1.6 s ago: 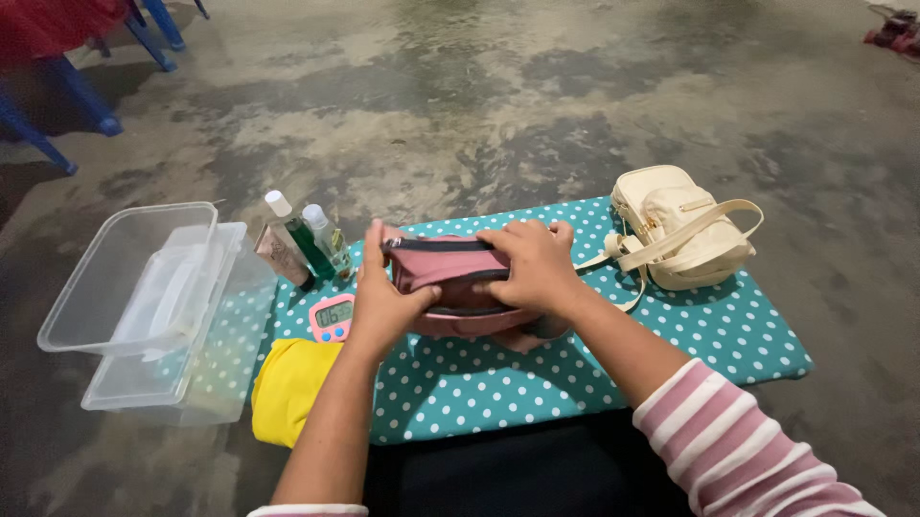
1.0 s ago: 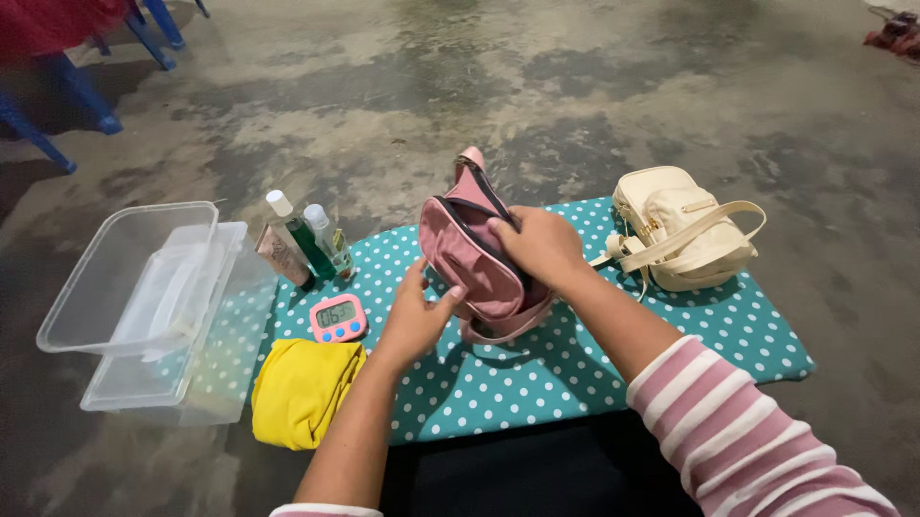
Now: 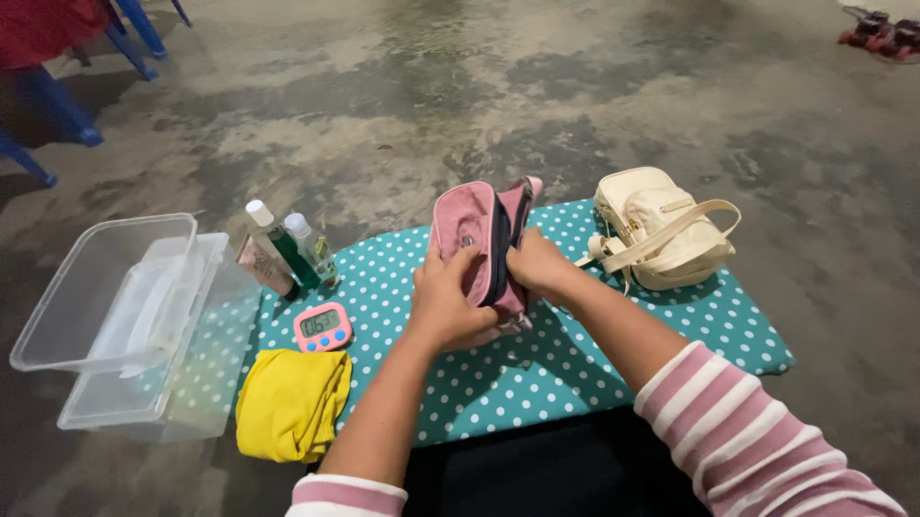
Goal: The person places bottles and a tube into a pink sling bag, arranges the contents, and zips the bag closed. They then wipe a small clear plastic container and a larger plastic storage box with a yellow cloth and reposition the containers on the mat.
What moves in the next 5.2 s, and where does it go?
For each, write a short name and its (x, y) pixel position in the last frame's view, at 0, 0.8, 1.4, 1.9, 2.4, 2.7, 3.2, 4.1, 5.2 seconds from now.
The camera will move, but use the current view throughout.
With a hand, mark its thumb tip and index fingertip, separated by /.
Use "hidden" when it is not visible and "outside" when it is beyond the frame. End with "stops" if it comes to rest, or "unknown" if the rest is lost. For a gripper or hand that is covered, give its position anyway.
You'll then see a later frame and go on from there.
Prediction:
pink sling bag: (482, 244) (457, 258) (454, 259) (460, 265) (457, 264) (466, 266) (468, 262) (468, 262) (470, 273)
small clear bottle: (312, 251) (312, 251) (312, 251) (334, 252) (355, 253) (362, 235) (453, 257) hidden hidden
left hand: (492, 319)/(477, 248) (403, 285)/(406, 258) (396, 274)/(386, 242) (337, 251)/(315, 213) (345, 252)/(343, 217) (331, 242)/(323, 207) (427, 275)/(434, 255) (417, 277)/(418, 266) (340, 243)/(302, 205)
right hand: (509, 246)/(523, 245) (478, 285)/(488, 231) (444, 263)/(460, 215) (428, 262)/(432, 224) (477, 281)/(468, 256) (475, 232)/(480, 219) (470, 223)/(471, 210) (472, 277)/(475, 259) (418, 267)/(422, 234)

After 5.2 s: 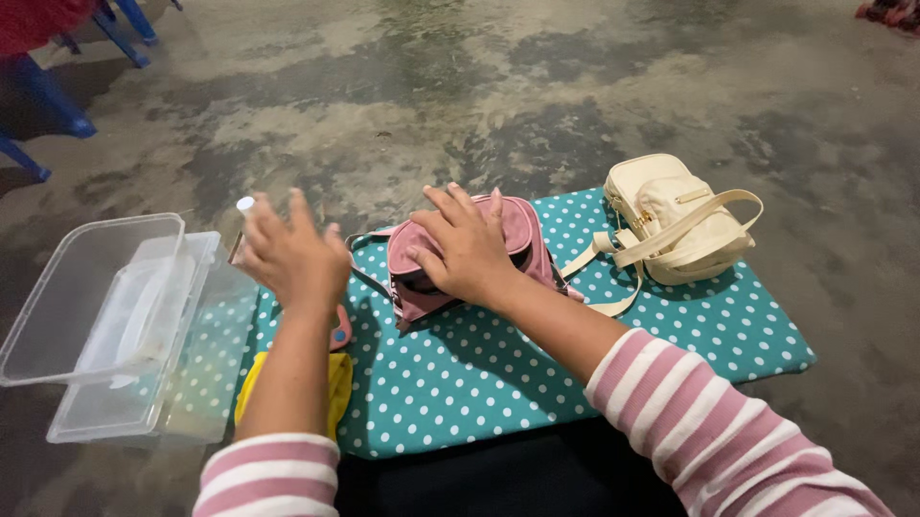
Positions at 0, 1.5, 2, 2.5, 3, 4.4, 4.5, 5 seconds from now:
green bottle with white cap: (252, 214) (416, 242) (451, 247) (450, 257) (443, 262) hidden hidden hidden
left hand: (334, 229)/(293, 191) (372, 208)/(355, 191) (432, 259)/(413, 246) (436, 273)/(417, 260) (420, 281)/(392, 268) (425, 298)/(400, 257) (423, 296)/(404, 254) (421, 297)/(411, 262)
right hand: (413, 253)/(417, 219) (474, 215)/(472, 200) (476, 222)/(472, 206) (471, 254)/(479, 226) (462, 271)/(474, 235) (477, 270)/(443, 246) (487, 259)/(465, 225) (519, 258)/(501, 221)

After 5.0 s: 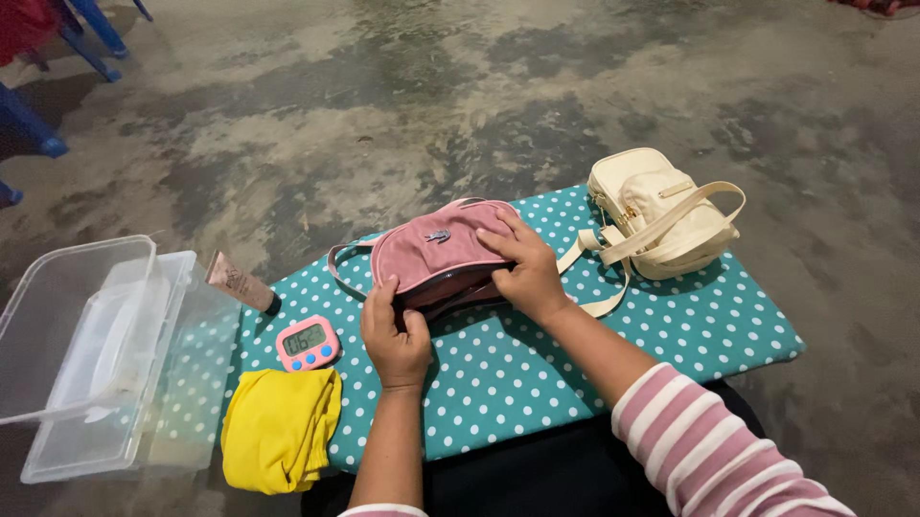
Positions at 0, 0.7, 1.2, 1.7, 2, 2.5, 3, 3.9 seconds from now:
pale pink tube with black cap: (241, 283) (241, 283) (268, 278) (293, 274) (335, 242) (426, 262) (443, 282) (444, 281)
left hand: (406, 313)/(393, 278) (392, 298)/(380, 262) (274, 271)/(234, 241) (272, 262)/(271, 232) (291, 239)/(269, 191) (389, 280)/(385, 272) (421, 304)/(422, 299) (424, 301)/(408, 307)
right hand: (503, 266)/(482, 231) (437, 285)/(440, 235) (376, 279)/(373, 229) (395, 283)/(385, 235) (463, 270)/(416, 228) (463, 228)/(453, 211) (463, 285)/(447, 239) (463, 300)/(448, 246)

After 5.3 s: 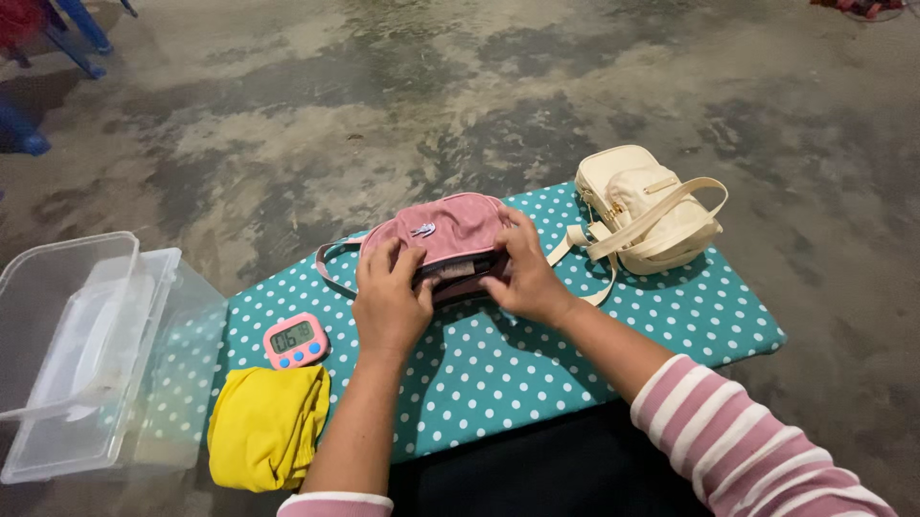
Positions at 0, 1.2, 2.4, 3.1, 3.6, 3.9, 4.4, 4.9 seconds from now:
left hand: (431, 284)/(421, 253) (379, 297)/(365, 273) (370, 301)/(367, 293) (382, 324)/(389, 306) (389, 318)/(390, 308) (389, 316)/(390, 306) (391, 316)/(393, 306) (408, 315)/(412, 300)
right hand: (484, 281)/(494, 242) (489, 268)/(482, 258) (425, 287)/(420, 271) (425, 285)/(425, 274) (451, 282)/(425, 266) (479, 280)/(460, 240) (452, 287)/(458, 264) (437, 306)/(421, 291)

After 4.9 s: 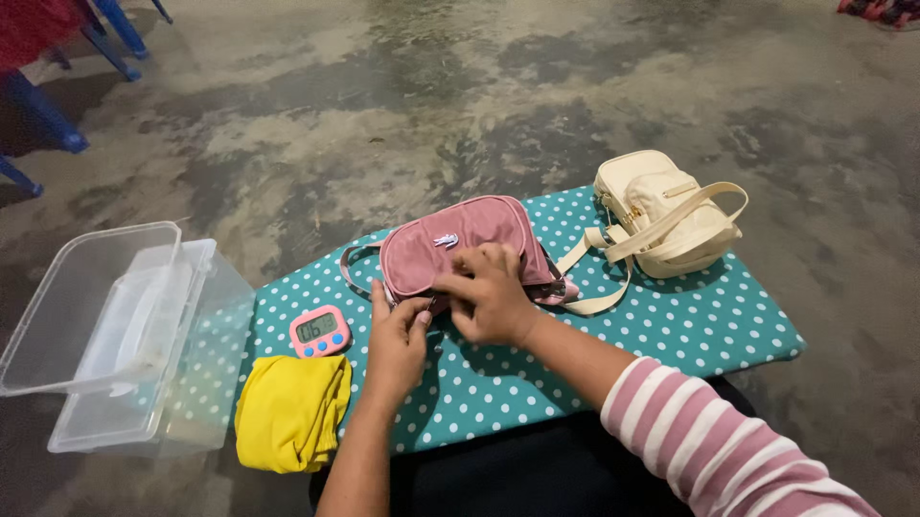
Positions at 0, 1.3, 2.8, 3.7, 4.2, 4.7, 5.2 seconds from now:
left hand: (426, 311)/(430, 296) (421, 300)/(415, 287) (412, 288)/(367, 274) (405, 265)/(375, 240) (394, 246)/(369, 237) (402, 245)/(367, 234) (471, 229)/(428, 244)
right hand: (455, 303)/(440, 288) (482, 286)/(492, 288) (527, 217)/(536, 209) (528, 207)/(501, 241) (530, 288)/(526, 203) (512, 278)/(521, 203) (489, 299)/(513, 230)

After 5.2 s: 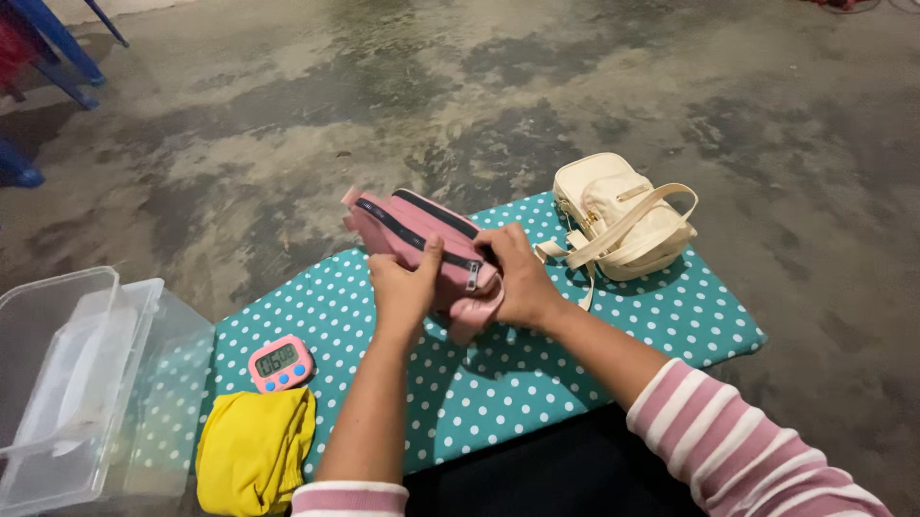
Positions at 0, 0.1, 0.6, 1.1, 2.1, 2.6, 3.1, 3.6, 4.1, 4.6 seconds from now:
pink sling bag: (427, 251) (425, 256) (435, 253) (436, 243) (534, 219) (554, 209) (574, 209) (566, 213) (565, 213) (527, 217)
cream sling bag: (622, 217) (622, 217) (622, 217) (622, 217) (621, 218) (632, 219) (649, 219) (647, 216) (653, 212) (639, 208)
left hand: (437, 242)/(396, 259) (428, 245)/(384, 257) (438, 247)/(404, 239) (456, 260)/(416, 225) (546, 234)/(504, 194) (572, 227)/(545, 186) (594, 227)/(547, 184) (590, 211)/(527, 193) (558, 197)/(518, 187) (475, 224)/(437, 195)
right hand: (457, 312)/(476, 242) (468, 334)/(470, 248) (480, 245)/(475, 227) (475, 240)/(484, 247) (631, 199)/(646, 206) (642, 212)/(674, 202) (662, 207)/(677, 209) (659, 207)/(683, 199) (634, 192)/(665, 168) (514, 196)/(540, 148)

